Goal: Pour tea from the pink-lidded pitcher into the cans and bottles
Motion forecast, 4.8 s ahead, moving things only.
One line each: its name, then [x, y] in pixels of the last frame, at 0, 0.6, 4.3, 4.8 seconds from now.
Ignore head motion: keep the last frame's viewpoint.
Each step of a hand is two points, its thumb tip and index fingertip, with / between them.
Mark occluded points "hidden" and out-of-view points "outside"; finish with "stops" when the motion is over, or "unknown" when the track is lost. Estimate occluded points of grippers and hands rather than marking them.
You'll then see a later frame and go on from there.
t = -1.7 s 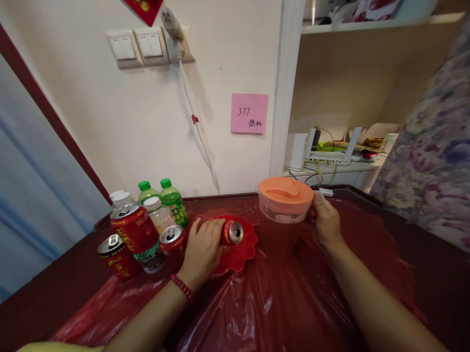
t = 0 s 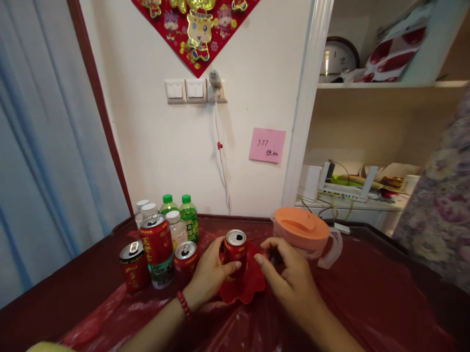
left hand: [238, 263]/[233, 239] [245, 266]/[239, 240] [162, 202]/[162, 192] [60, 193]/[66, 193]
right hand: [262, 255]/[262, 253] [247, 264]/[251, 239] [301, 258]/[306, 242] [158, 257]/[173, 224]

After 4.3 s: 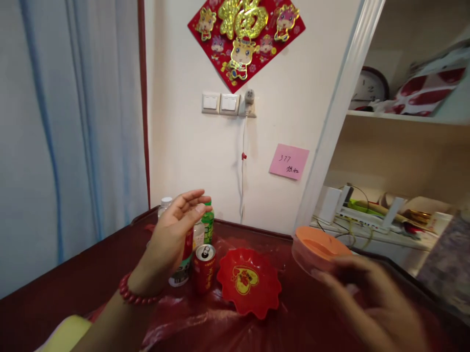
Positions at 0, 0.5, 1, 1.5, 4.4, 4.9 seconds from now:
red drink can with gold lettering: [188, 242] [188, 242] [179, 241] [234, 219] [249, 263] [247, 260]
left hand: [208, 203]/[203, 193] [128, 182]/[127, 182] [113, 181]/[116, 182] [136, 184]/[139, 182] [252, 264]/[249, 242] [251, 262]/[247, 240]
right hand: [328, 279]/[333, 264] [187, 252]/[200, 224] [166, 241]/[187, 216] [227, 220]/[245, 200] [360, 258]/[344, 262] [362, 260]/[346, 266]

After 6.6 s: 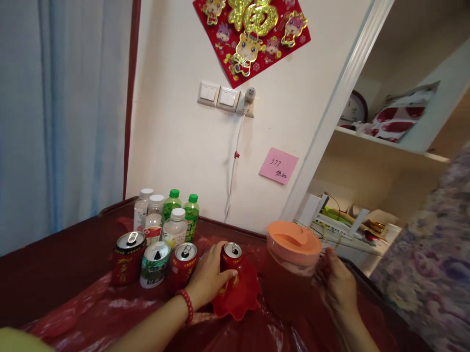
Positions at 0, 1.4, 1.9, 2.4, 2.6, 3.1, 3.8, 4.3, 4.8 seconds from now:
clear pitcher with pink lid: [289, 273] [285, 278] [285, 280] [285, 283] stops
left hand: [232, 271]/[229, 245] [237, 270]/[234, 241] [237, 271]/[234, 242] [238, 273]/[235, 244] [239, 274]/[234, 244] [240, 277]/[235, 245] [241, 281]/[235, 248] stops
right hand: [328, 246]/[327, 269] [313, 244]/[322, 268] unknown

